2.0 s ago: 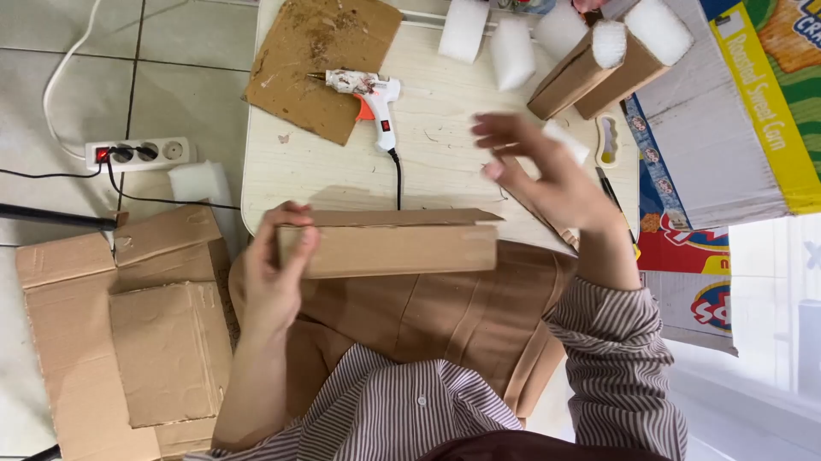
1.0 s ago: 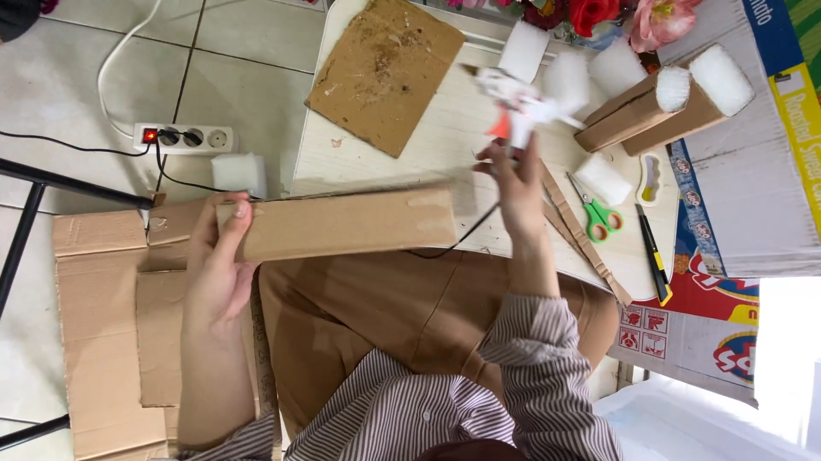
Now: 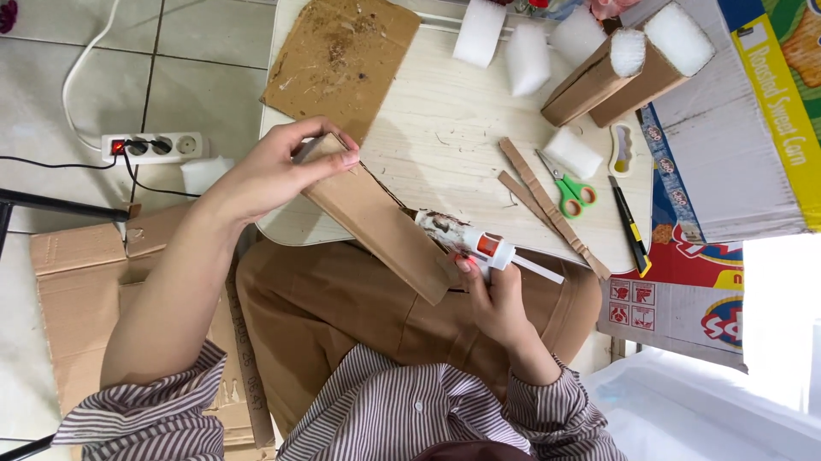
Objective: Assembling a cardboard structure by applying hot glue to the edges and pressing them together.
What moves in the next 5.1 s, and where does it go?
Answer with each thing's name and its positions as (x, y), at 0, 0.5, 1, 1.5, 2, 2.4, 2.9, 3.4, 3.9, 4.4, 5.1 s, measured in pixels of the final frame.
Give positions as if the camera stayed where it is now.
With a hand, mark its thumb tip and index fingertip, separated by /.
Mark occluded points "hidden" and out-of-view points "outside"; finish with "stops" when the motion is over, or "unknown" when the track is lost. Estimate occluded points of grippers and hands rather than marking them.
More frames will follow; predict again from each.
white hot glue gun: (468, 241) (460, 250) (446, 237) (447, 244) (459, 257) (468, 266) (481, 280) (471, 274) (475, 280) (477, 284) (484, 293)
right hand: (463, 261)/(460, 271) (450, 271)/(461, 261) (440, 260)/(451, 250) (440, 261)/(455, 248) (452, 275)/(468, 258) (461, 283)/(476, 268) (475, 299)/(489, 282) (463, 293)/(476, 275) (465, 296)/(481, 279) (467, 302)/(480, 283) (477, 314)/(490, 295)

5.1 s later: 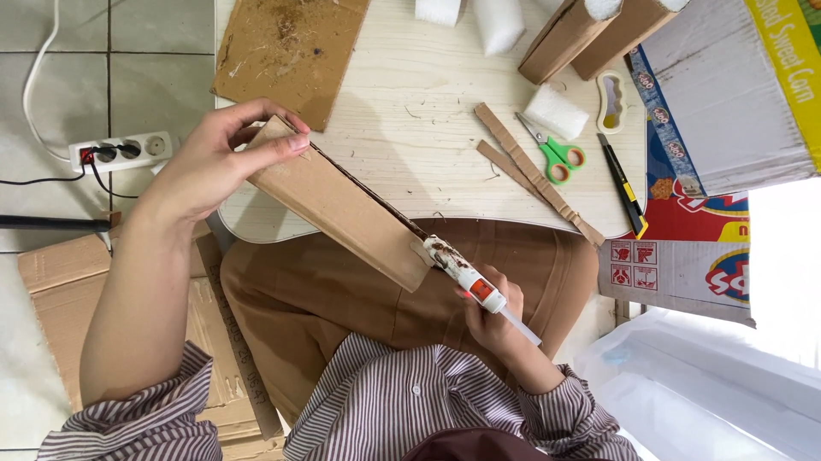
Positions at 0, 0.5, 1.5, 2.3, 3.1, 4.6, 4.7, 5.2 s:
folded rectangular cardboard tube: (340, 204) (340, 203) (340, 202) (338, 201) (260, 246) (358, 251) stops
white hot glue gun: (466, 275) (468, 280) (478, 291) (478, 295) (349, 70) (302, 70) stops
left hand: (308, 151)/(305, 129) (307, 144)/(305, 136) (303, 142)/(301, 133) (300, 134)/(299, 130) (157, 264)/(143, 252) (264, 239)/(256, 229) (263, 240)/(254, 230) (269, 242)/(256, 233)
right hand: (465, 294)/(477, 274) (464, 294)/(477, 282) (477, 303)/(485, 285) (474, 307)/(486, 287) (346, 96)/(356, 99) (442, 296)/(448, 222) (441, 297)/(446, 222) (440, 298)/(443, 230)

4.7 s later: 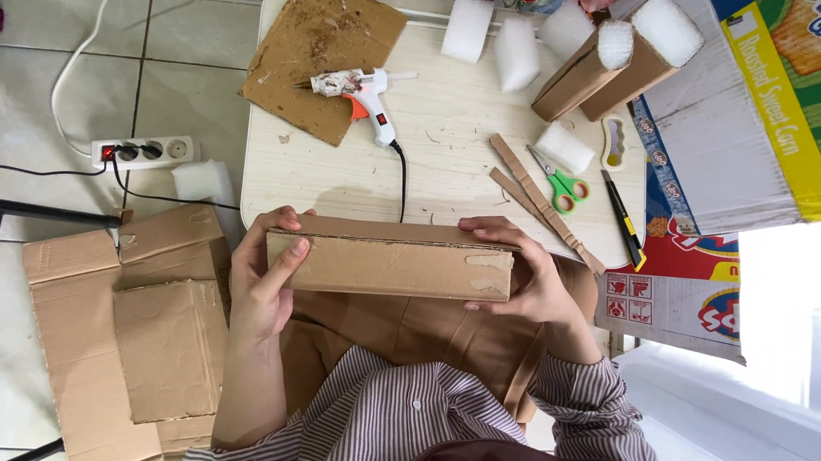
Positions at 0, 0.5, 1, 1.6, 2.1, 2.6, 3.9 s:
folded rectangular cardboard tube: (390, 259) (391, 260) (398, 261) (400, 261) (402, 261) (411, 258) (421, 247)
left hand: (303, 242)/(295, 232) (309, 245)/(296, 235) (322, 247)/(309, 239) (335, 251)/(318, 245) (348, 256)/(333, 246) (358, 262)/(342, 254) (373, 270)/(358, 269)
right hand: (464, 309)/(477, 238) (464, 310)/(473, 245) (483, 301)/(488, 252) (460, 300)/(470, 250) (442, 298)/(450, 251) (428, 289)/(434, 247) (401, 283)/(390, 252)

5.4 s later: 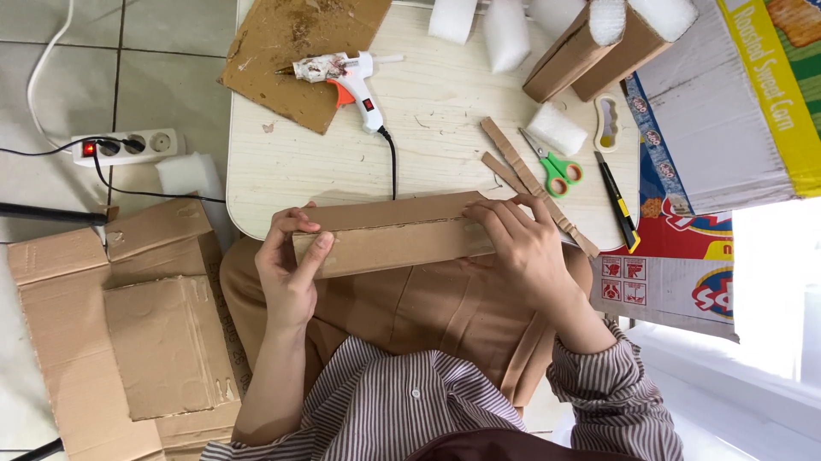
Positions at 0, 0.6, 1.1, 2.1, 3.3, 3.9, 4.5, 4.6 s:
folded rectangular cardboard tube: (395, 234) (398, 228) (399, 221) (401, 223) (399, 225) (432, 315) (439, 356) (439, 356)
left hand: (333, 236)/(320, 234) (327, 213)/(317, 209) (380, 218)/(371, 176) (403, 255)/(403, 203) (416, 259)/(419, 209) (374, 346)/(358, 248) (370, 384)/(388, 300) (375, 387)/(388, 301)
right hand: (458, 259)/(470, 216) (464, 252)/(471, 211) (471, 243)/(468, 198) (458, 250)/(459, 202) (460, 252)/(459, 206) (627, 366)/(692, 284) (563, 368)/(591, 293) (561, 366)/(589, 292)

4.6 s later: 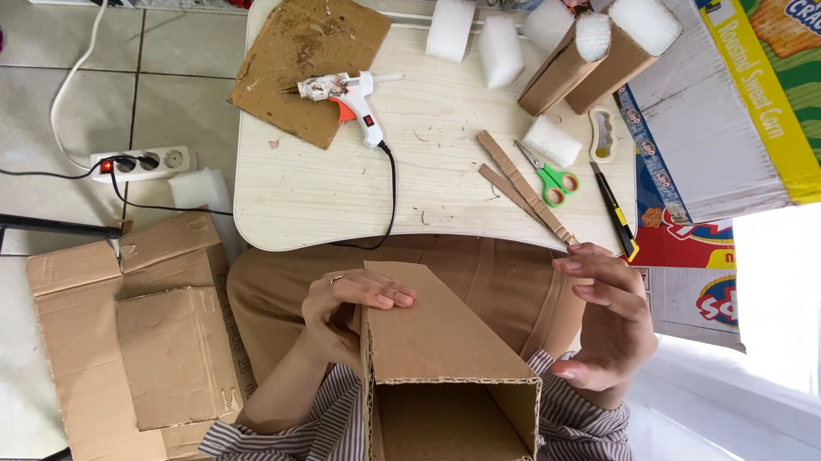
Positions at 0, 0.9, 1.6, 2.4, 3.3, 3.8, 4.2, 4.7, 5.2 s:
folded rectangular cardboard tube: (436, 359) (438, 366) (438, 367) (440, 309) (447, 359) (439, 381) (440, 385) (443, 385) (419, 360)
left hand: (374, 389)/(387, 304) (367, 401)/(398, 317) (367, 402)/(399, 317) (463, 325)/(471, 318) (394, 380)/(411, 300) (362, 401)/(404, 320) (363, 402)/(410, 323) (372, 406)/(415, 325) (370, 383)/(398, 312)
right hand: (556, 368)/(582, 295) (552, 351)/(568, 295) (542, 340)/(556, 294) (555, 290)/(546, 261) (609, 311)/(597, 273) (554, 309)/(552, 283) (500, 368)/(476, 304) (551, 348)/(520, 287) (533, 218)/(543, 207)

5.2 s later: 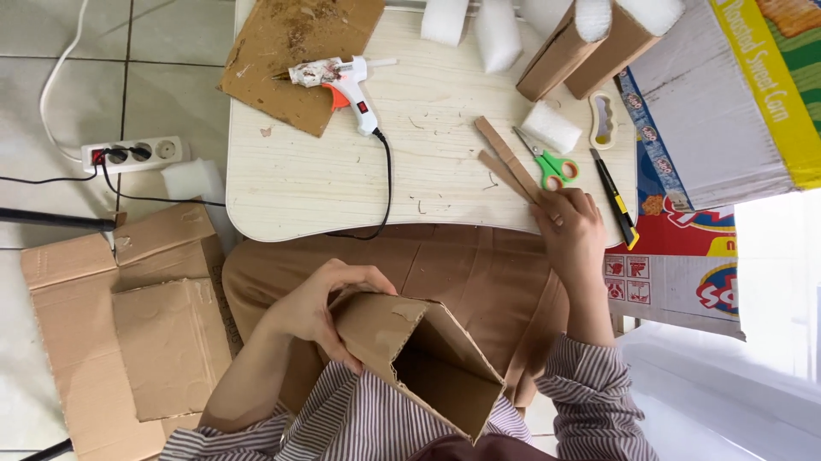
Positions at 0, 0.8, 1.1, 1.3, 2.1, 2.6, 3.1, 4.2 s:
folded rectangular cardboard tube: (413, 352) (370, 311) (381, 281) (378, 271) (378, 269) (375, 272) (370, 274) (366, 273)
wider creased cardboard strip: (534, 187) (579, 362) (506, 303) (456, 285) (438, 272) (446, 279) (462, 288) (485, 318)
left hand: (363, 376)/(392, 304) (320, 312)/(375, 266) (327, 284)/(381, 235) (334, 275)/(385, 230) (336, 277)/(387, 228) (332, 276)/(384, 229) (331, 278)/(382, 234) (323, 276)/(373, 231)
right hand: (531, 208)/(541, 196) (672, 404)/(657, 368) (545, 362)/(515, 321) (467, 343)/(454, 318) (454, 322)/(444, 303) (462, 340)/(453, 316) (487, 353)/(470, 320) (551, 400)/(517, 360)

